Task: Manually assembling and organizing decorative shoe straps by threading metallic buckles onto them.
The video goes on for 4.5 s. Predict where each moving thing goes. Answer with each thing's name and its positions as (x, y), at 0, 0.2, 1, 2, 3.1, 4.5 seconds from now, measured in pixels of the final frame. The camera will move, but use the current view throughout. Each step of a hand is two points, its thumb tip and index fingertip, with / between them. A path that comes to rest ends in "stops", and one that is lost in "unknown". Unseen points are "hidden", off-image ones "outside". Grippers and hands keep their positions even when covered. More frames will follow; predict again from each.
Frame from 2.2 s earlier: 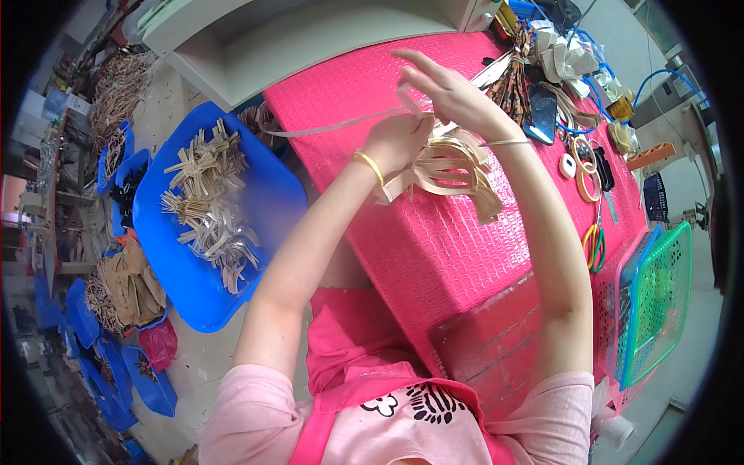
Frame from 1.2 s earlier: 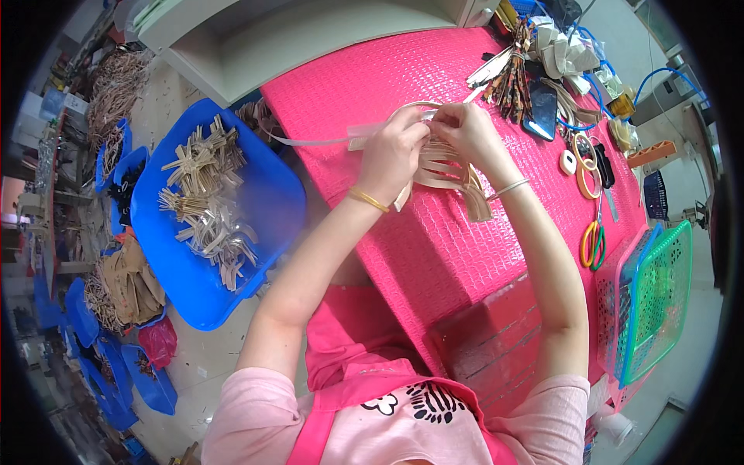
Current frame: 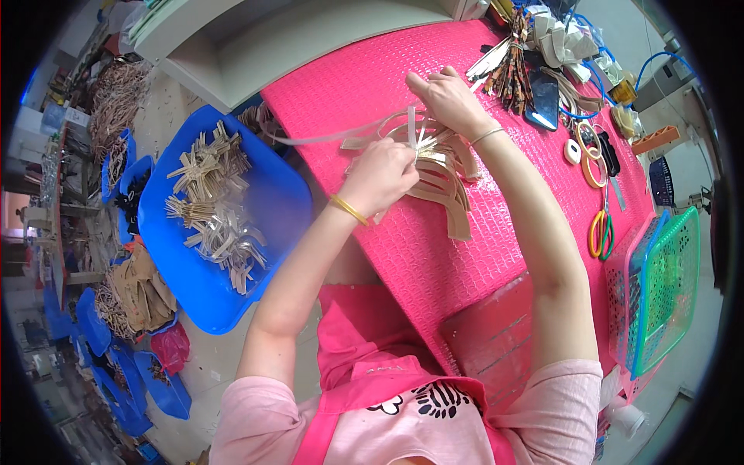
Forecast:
tied bundle of beige straps: (430, 166) (428, 170) (237, 261) stops
translucent plastic ribbon: (331, 137) (335, 146) (356, 144) (292, 143) hidden hidden
yellow and green scissors: (602, 224) (602, 224) (599, 239) (589, 232) stops
green plastic basket: (667, 288) (667, 288) (667, 288) (667, 288) (667, 288) (664, 352)
left hand: (409, 167)/(396, 170) (420, 155)/(406, 152) (420, 85)/(421, 88) (390, 62)/(370, 62) (203, 236)/(194, 225) (634, 300)/(634, 298)
right hand: (419, 102)/(417, 87) (414, 101)/(409, 86) (568, 258)/(602, 214) (582, 232)/(593, 215) (557, 295)/(566, 269) (651, 341)/(652, 345)

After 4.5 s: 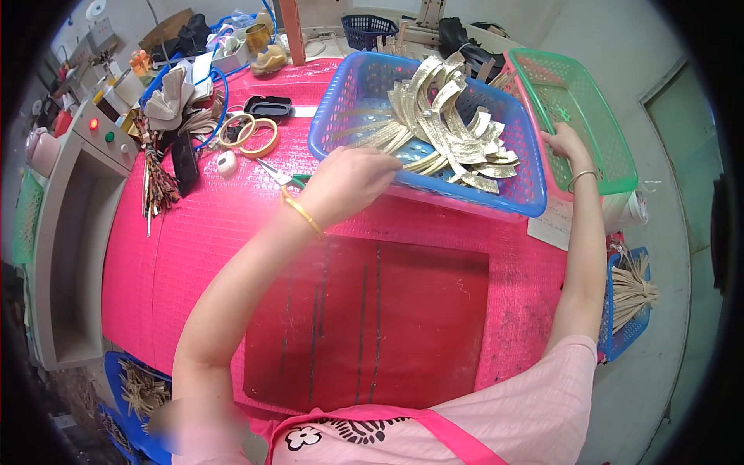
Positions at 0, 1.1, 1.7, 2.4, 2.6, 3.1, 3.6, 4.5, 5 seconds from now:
bunch of beige and gold buckle straps: (442, 126) (428, 121) (315, 173) (277, 329) (273, 326) (279, 318) (290, 312) (439, 373) (340, 261)
left hand: (391, 173)/(395, 170) (391, 184)/(405, 165) (400, 204)/(397, 150) (281, 324)/(293, 304) (286, 325)/(295, 307) (280, 327)/(287, 307) (282, 323)/(287, 305) (284, 404)/(283, 331) (280, 242)/(280, 186)
right hand: (544, 132)/(553, 132) (434, 148)/(434, 137) (388, 144)/(379, 108) (299, 329)/(298, 292) (294, 309)/(299, 297) (296, 302)/(292, 279) (301, 303)/(297, 290) (472, 368)/(482, 324) (367, 280)/(355, 267)

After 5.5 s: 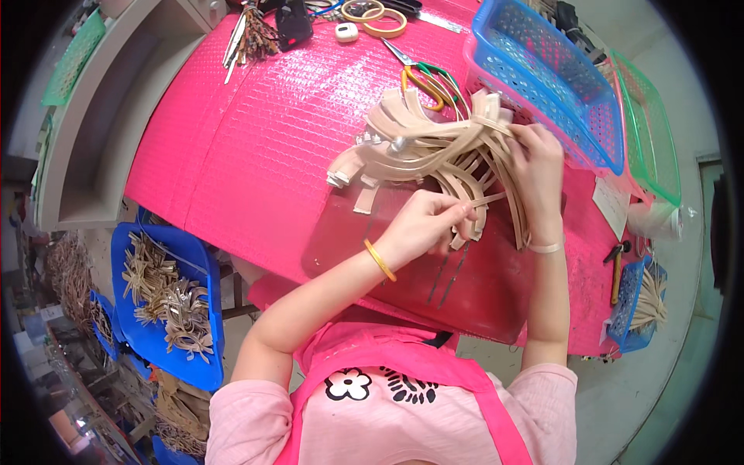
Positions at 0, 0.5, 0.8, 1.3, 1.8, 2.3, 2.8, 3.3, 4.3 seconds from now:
beige shoe strap with buckle: hidden (508, 144) (358, 223) (350, 207) (386, 234) (362, 247) (351, 231) (335, 227) (335, 222)
left hand: (465, 203)/(472, 212) (422, 164)/(453, 164) (316, 183)/(334, 171) (320, 215)/(319, 191) (368, 179)/(355, 165) (320, 203)/(330, 193) (320, 224)/(333, 207) (300, 212)/(312, 200) (285, 204)/(296, 190)
right hand: (514, 141)/(515, 131) (530, 185)/(528, 172) (468, 318)/(454, 305) (360, 227)/(350, 217) (432, 238)/(410, 237) (414, 255)/(399, 262) (354, 234)/(355, 231) (348, 233)/(344, 232) (384, 235)/(369, 242)

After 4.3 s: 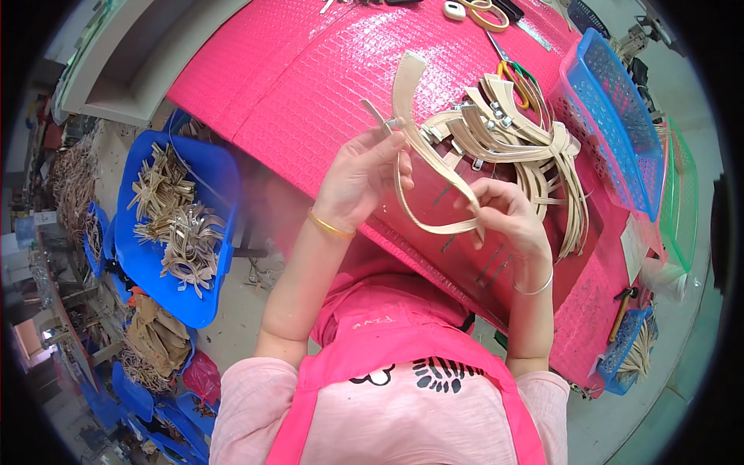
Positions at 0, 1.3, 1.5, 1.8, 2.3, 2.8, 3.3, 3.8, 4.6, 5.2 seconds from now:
beige shoe strap with buckle: (436, 169) (470, 190) (467, 178) (457, 173) (452, 171) (452, 178) (447, 171) (434, 172) (279, 49) (279, 49)
beige shoe strap with buckle: hidden hidden hidden hidden hidden hidden hidden hidden (570, 181) (464, 207)
left hand: (391, 135)/(404, 126) (461, 180)/(473, 189) (456, 180)/(464, 177) (445, 177)/(452, 174) (436, 177)/(445, 180) (441, 190)/(448, 188) (426, 178)/(427, 162) (430, 184)/(431, 169) (460, 98)/(466, 123) (457, 195)/(466, 191)
right hand: (480, 196)/(459, 199) (463, 226)/(467, 219) (451, 231)/(458, 234) (440, 241)/(449, 243) (449, 226)/(454, 212) (462, 165)/(464, 169) (453, 183)/(455, 194) (446, 171)/(463, 162) (569, 183)/(577, 182) (513, 215)/(512, 174)

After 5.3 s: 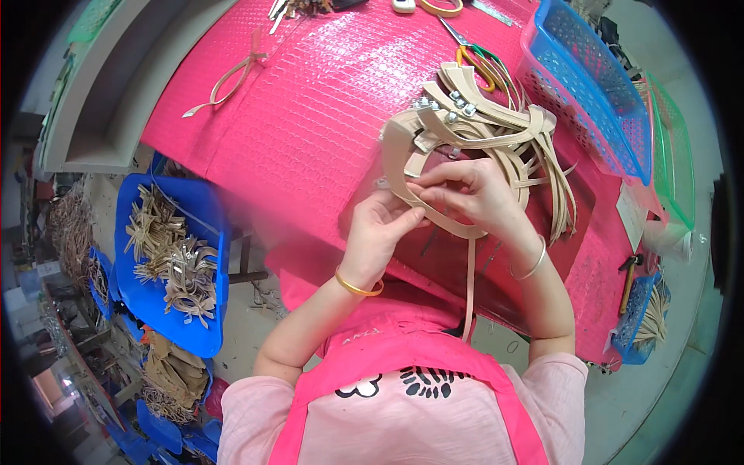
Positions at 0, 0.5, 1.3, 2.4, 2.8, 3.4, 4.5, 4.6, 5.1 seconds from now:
beige shoe strap with buckle: (418, 205) (417, 189) (413, 170) (407, 193) (389, 155) (394, 163) (399, 150) (401, 163) (361, 155)
left hand: (417, 207)/(420, 191) (407, 185)/(388, 147) (392, 160)/(399, 154) (356, 161)/(361, 144) (373, 183)/(372, 155) (372, 180)/(386, 173) (384, 174)/(407, 163) (392, 185)/(411, 175) (361, 180)/(360, 154)
right hand: (434, 194)/(426, 175) (430, 184)/(433, 183) (428, 174)/(423, 179) (462, 244)/(450, 232) (393, 187)/(393, 184) (394, 188)/(391, 177) (411, 237)/(401, 220) (424, 194)/(420, 187) (402, 172)/(394, 176)

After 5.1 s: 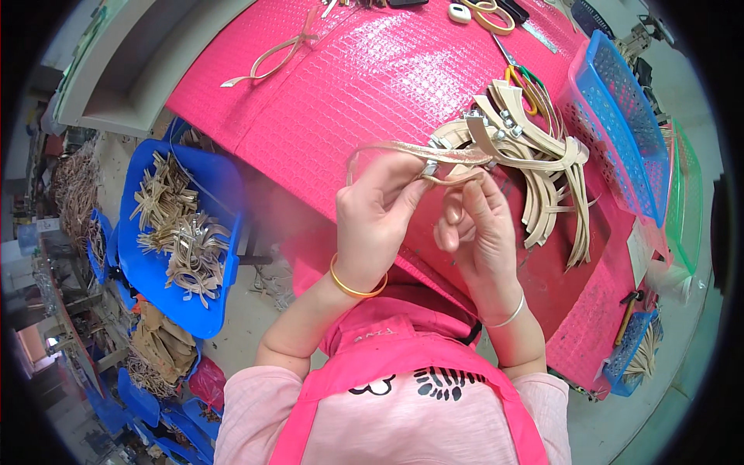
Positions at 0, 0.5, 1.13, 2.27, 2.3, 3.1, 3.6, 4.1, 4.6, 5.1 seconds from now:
beige shoe strap with buckle: (424, 157) (422, 172) (376, 133) (283, 52) stops
beige shoe strap with buckle: hidden hidden hidden (556, 165) (555, 166) (463, 169) (428, 172) (453, 138) (452, 138) (446, 137)
left hand: (424, 182)/(426, 156) (430, 187)/(433, 171) (356, 138)/(368, 122) (289, 37)/(288, 4) (310, 31)/(307, 0) (432, 141)/(429, 128) (390, 120)/(375, 106) (419, 145)/(427, 125) (423, 156)/(432, 135) (419, 164)/(425, 137)
right hand: (469, 182)/(459, 184) (458, 172)/(462, 168) (367, 85)/(364, 99) (556, 197)/(555, 190) (566, 189)/(568, 183) (469, 301)/(458, 276) (445, 304)/(442, 289) (450, 172)/(449, 171) (456, 174)/(460, 172) (445, 181)/(447, 173)

